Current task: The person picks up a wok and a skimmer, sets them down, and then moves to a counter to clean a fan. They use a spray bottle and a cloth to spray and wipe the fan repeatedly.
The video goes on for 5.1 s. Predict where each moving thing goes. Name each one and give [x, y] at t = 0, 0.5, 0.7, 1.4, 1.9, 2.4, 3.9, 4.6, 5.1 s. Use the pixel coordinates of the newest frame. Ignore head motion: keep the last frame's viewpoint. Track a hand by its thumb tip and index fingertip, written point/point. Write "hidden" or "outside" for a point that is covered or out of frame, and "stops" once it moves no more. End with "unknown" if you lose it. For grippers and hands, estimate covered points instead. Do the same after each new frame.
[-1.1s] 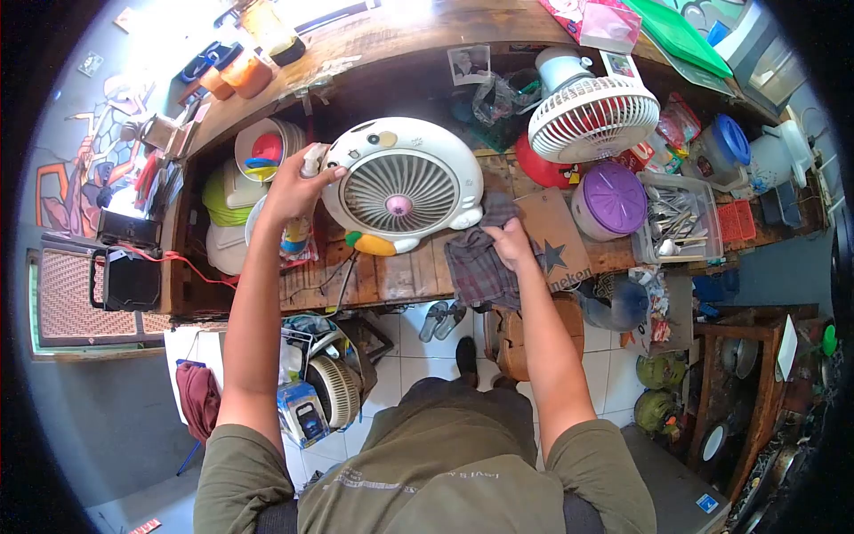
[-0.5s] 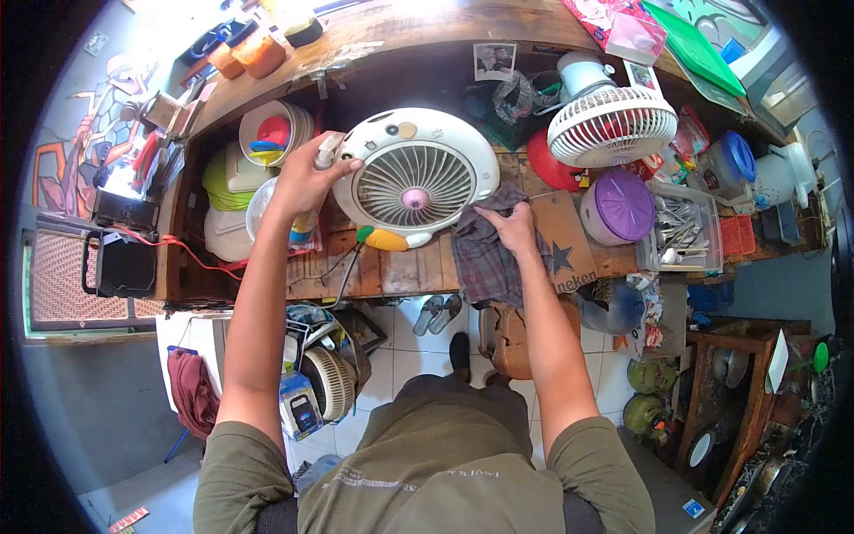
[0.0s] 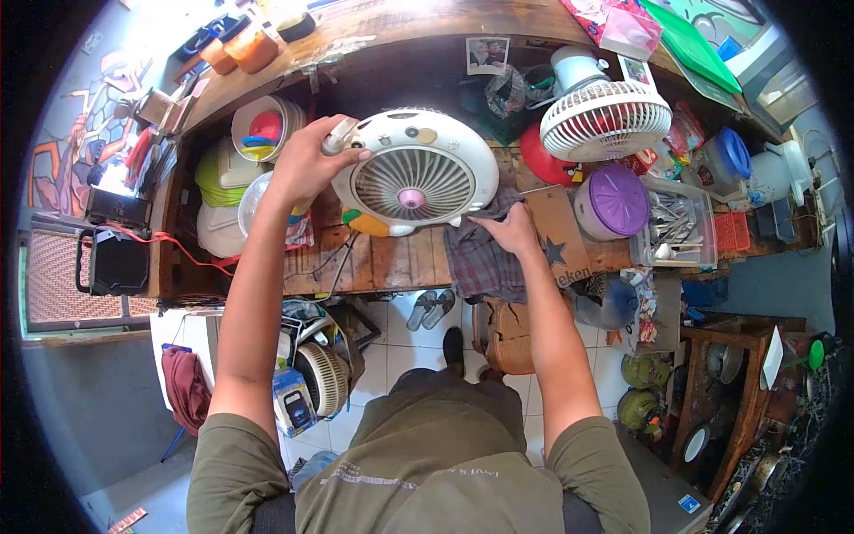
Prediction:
white cartoon-face fan: [414, 174] [415, 174] [414, 174] [419, 178] [418, 180] [418, 180] [422, 177] [464, 160] [397, 158]
small spray bottle: [328, 150] [334, 146] [334, 147] [352, 160] [365, 258] [350, 252] [333, 193] [337, 196] [340, 197]
gray and maroon plaid cloth: [486, 254] [487, 256] [484, 258] [488, 262] [449, 296] [433, 275] [408, 260] [378, 226] [441, 210]
left hand: [366, 154]/[356, 131] [367, 155]/[357, 134] [370, 159]/[360, 137] [379, 171]/[366, 139] [394, 250]/[378, 243] [367, 230]/[346, 223] [358, 199]/[348, 169] [346, 197]/[347, 173] [362, 209]/[352, 173]
right hand: [474, 219]/[484, 206] [461, 221]/[474, 200] [468, 227]/[479, 211] [488, 238]/[505, 230] [447, 297]/[446, 282] [415, 281]/[422, 265] [393, 268]/[391, 247] [358, 215]/[357, 189] [475, 173]/[481, 157]

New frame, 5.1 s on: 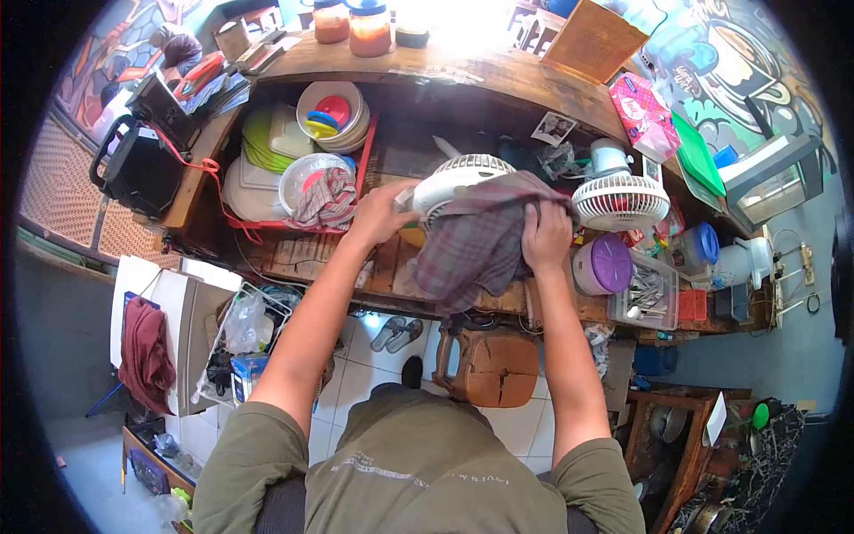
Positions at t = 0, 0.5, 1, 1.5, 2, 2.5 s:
white cartoon-face fan: [456, 184] [467, 197] [477, 210] stops
small spray bottle: [403, 200] [395, 207] [394, 211] [403, 225] [558, 368] [624, 502]
gray and maroon plaid cloth: [483, 238] [487, 218] [491, 278] [548, 303] [600, 405] [620, 525]
left hand: [419, 217]/[420, 183] [407, 209]/[414, 181] [423, 216]/[419, 185] [428, 227]/[418, 185] [579, 363]/[574, 357] [623, 511]/[634, 499]
right hand: [521, 216]/[527, 205] [434, 202]/[438, 195] [522, 263]/[525, 256] [547, 312]/[569, 288] [622, 426]/[626, 395] [622, 524]/[628, 516]

